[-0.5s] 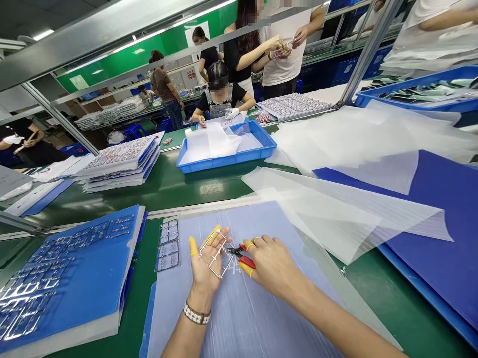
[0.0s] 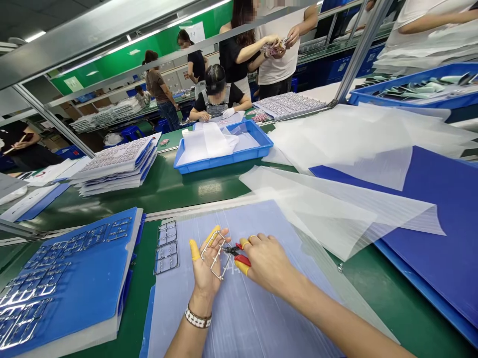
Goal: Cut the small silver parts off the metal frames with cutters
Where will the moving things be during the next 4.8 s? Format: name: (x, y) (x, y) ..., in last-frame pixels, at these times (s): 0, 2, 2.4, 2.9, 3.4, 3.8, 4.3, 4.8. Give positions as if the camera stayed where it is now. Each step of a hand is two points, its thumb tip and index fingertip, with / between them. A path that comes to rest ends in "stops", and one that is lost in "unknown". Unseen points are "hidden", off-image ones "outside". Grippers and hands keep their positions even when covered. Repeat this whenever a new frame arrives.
red-handled cutters: (238, 255) (223, 234) (223, 232) (232, 273) (232, 272) (260, 240) (266, 238) (267, 244)
left hand: (192, 238)/(220, 228) (127, 320)/(121, 302) (212, 253)/(217, 248) (224, 240)/(227, 240) (218, 236)/(221, 234) (227, 236)/(229, 235) (224, 236)/(233, 237) (222, 239)/(232, 240)
right hand: (239, 259)/(245, 250) (229, 237)/(226, 232) (230, 235)/(226, 231) (246, 272)/(234, 267) (244, 271)/(232, 265) (249, 246)/(249, 240) (254, 242)/(255, 238) (256, 249)/(256, 243)

